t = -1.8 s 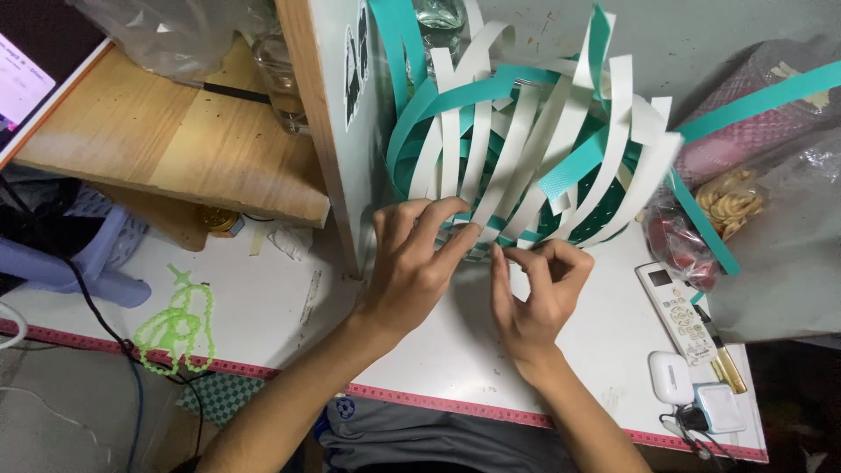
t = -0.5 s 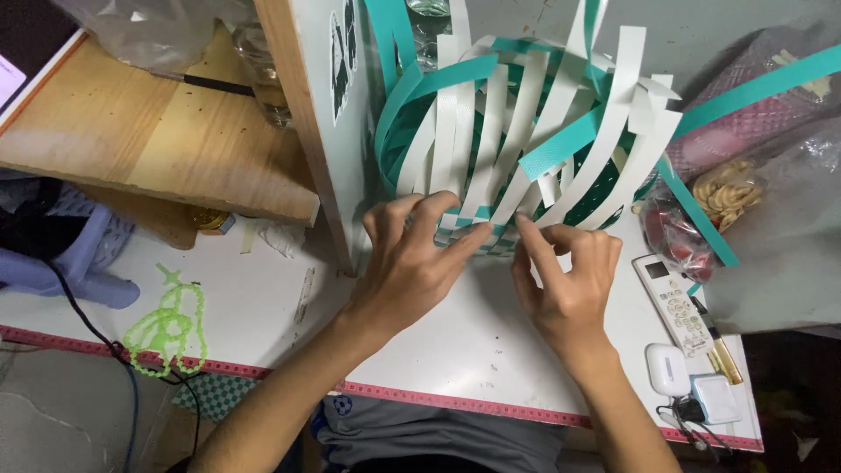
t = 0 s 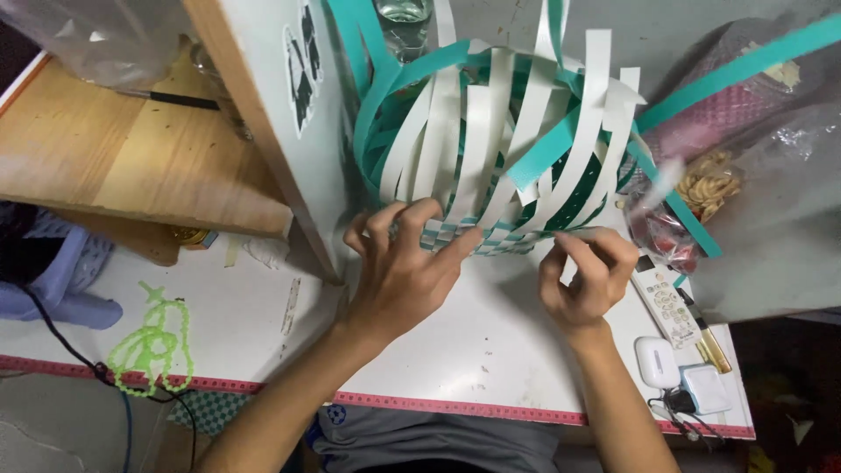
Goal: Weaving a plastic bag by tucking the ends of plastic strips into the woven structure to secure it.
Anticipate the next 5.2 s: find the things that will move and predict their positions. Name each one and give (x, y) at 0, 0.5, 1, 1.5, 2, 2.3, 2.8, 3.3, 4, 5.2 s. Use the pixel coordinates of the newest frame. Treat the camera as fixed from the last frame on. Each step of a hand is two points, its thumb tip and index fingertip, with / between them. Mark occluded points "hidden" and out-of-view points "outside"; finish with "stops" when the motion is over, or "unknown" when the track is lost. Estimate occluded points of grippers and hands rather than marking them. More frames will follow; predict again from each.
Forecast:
teal and white woven plastic-strip bag: (497, 160) (502, 158) (493, 155) (496, 156) (564, 203) (562, 210) (552, 206) (544, 198) (511, 186) (493, 167)
left hand: (454, 244)/(478, 234) (460, 237)/(495, 218) (455, 240)/(496, 218) (467, 247)/(510, 231) (538, 330)/(536, 325) (487, 285)/(477, 280) (398, 301)/(401, 295) (267, 330)/(270, 340) (477, 268)/(498, 254) (480, 235)/(477, 227)
right hand: (572, 243)/(557, 232) (557, 234)/(535, 217) (527, 218)/(534, 219) (535, 221)/(538, 229) (661, 229)/(659, 222) (652, 211)/(651, 214) (643, 202)/(644, 207) (638, 203)/(631, 209) (575, 216)/(579, 217) (527, 228)/(562, 237)

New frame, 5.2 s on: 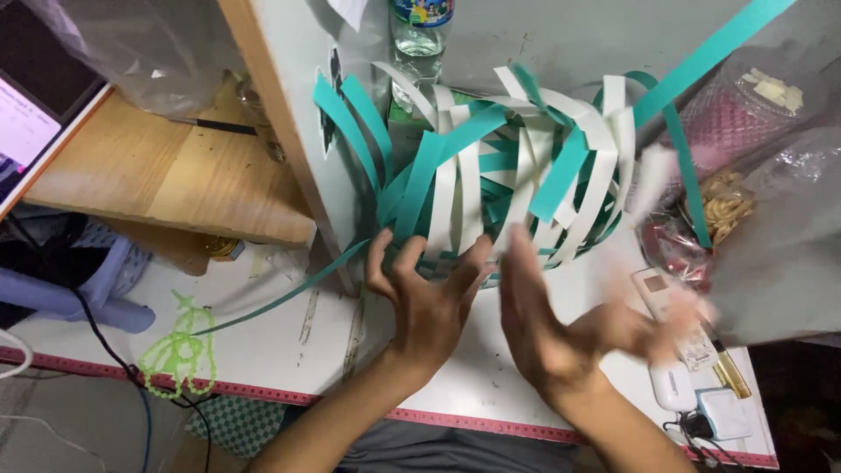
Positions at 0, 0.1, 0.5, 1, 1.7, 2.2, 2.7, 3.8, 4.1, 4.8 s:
teal and white woven plastic-strip bag: (499, 191) (502, 184) (490, 183) (484, 169) (498, 164) (533, 188) (596, 210) (633, 207) stops
left hand: (487, 254)/(484, 247) (479, 245)/(480, 239) (473, 234)/(473, 231) (458, 223)/(475, 214) (459, 227)/(495, 198) (502, 288)/(544, 269) (584, 324)/(610, 311) (579, 280)/(596, 243) (576, 260)/(578, 235) (599, 266)/(588, 269)
right hand: (529, 247)/(561, 257) (480, 225)/(489, 216) (474, 199)/(468, 199) (481, 180)/(494, 189) (514, 152)/(524, 163) (636, 182)/(648, 194) (720, 299)/(786, 327) (621, 284)/(616, 282) (623, 266)/(619, 263) (624, 249)/(630, 264)

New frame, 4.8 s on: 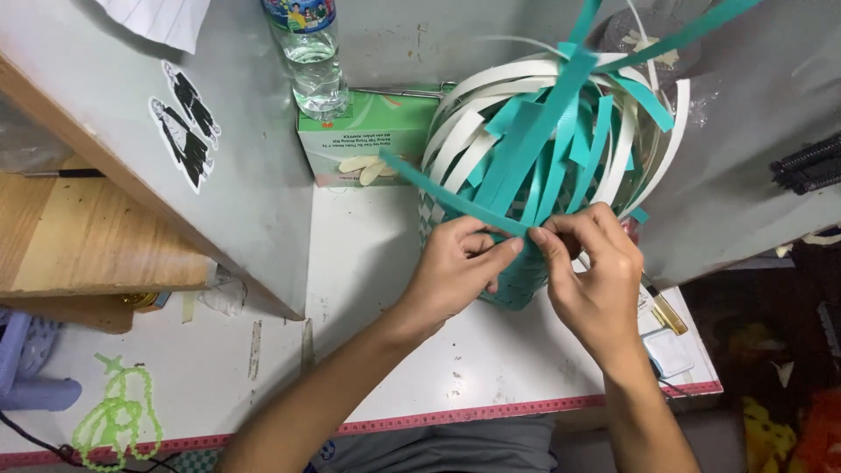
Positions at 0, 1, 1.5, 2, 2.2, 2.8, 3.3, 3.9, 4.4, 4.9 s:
teal and white woven plastic-strip bag: (532, 184) (530, 182) (529, 179) (532, 180) (534, 178) (534, 178) (536, 177) (544, 175) stops
left hand: (519, 244)/(512, 248) (459, 248)/(467, 235) (482, 232)/(468, 230) (484, 247)/(479, 243) (479, 258)/(495, 261) (482, 241)/(494, 227) (487, 249)/(499, 228) (508, 225)/(516, 233) (518, 220)/(501, 246) (522, 228)/(511, 225)
right hand: (535, 224)/(543, 237) (536, 227)/(545, 234) (530, 240)/(542, 224) (510, 232)/(544, 247) (529, 221)/(553, 239) (536, 227)/(559, 248) (555, 228)/(568, 246) (571, 231)/(577, 245) (568, 232)/(577, 246) (536, 245)/(578, 252)

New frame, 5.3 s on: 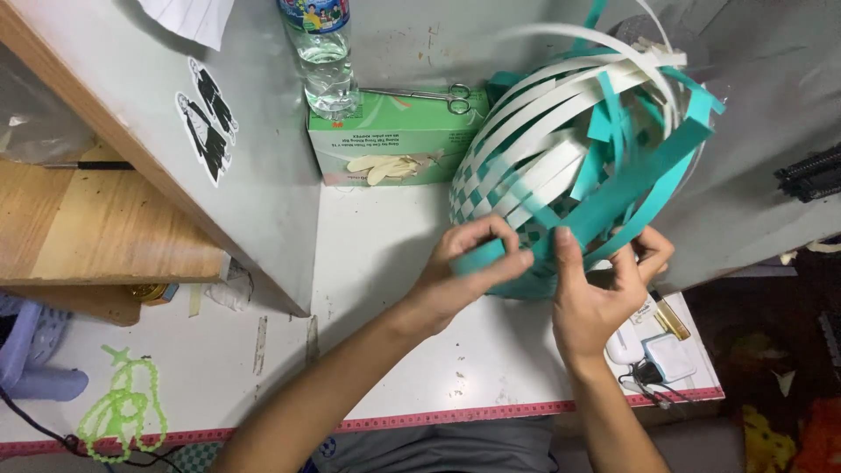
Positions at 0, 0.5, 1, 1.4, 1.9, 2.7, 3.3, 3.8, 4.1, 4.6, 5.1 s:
left hand: (527, 254)/(518, 251) (500, 225)/(513, 214) (527, 221)/(527, 205) (525, 216)/(528, 210) (524, 232)/(518, 226) (527, 225)/(513, 225) (528, 233)/(510, 227) (521, 219)/(507, 227) (507, 216)/(503, 225) (513, 248)/(507, 235) (508, 231)/(523, 205)
right hand: (561, 232)/(581, 257) (553, 234)/(572, 246) (559, 237)/(575, 252) (557, 239)/(573, 258) (557, 245)/(576, 260) (545, 247)/(568, 246) (547, 236)/(560, 237) (548, 235)/(562, 228) (544, 248)/(556, 240) (550, 242)/(562, 241) (553, 238)/(562, 237)

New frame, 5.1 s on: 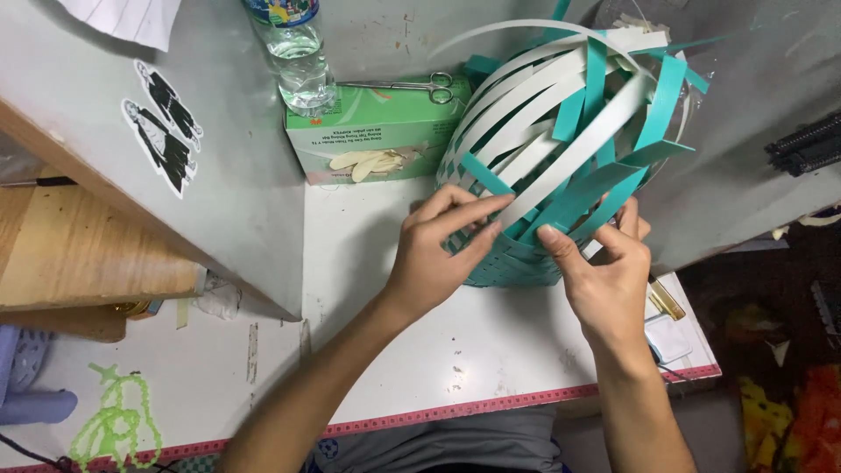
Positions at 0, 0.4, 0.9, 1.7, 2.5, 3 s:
teal and white woven plastic-strip bag: (543, 168) (541, 167) (542, 168) (538, 170) (525, 173) (560, 177)
left hand: (496, 224)/(510, 196) (501, 214)/(507, 207) (500, 210)/(489, 197) (445, 190)/(447, 195) (358, 161)/(356, 159) (489, 241)/(497, 230)
right hand: (542, 228)/(551, 227) (542, 230)/(550, 228) (546, 227)/(554, 229) (574, 226)/(576, 223) (567, 210)/(553, 216) (522, 240)/(502, 244)

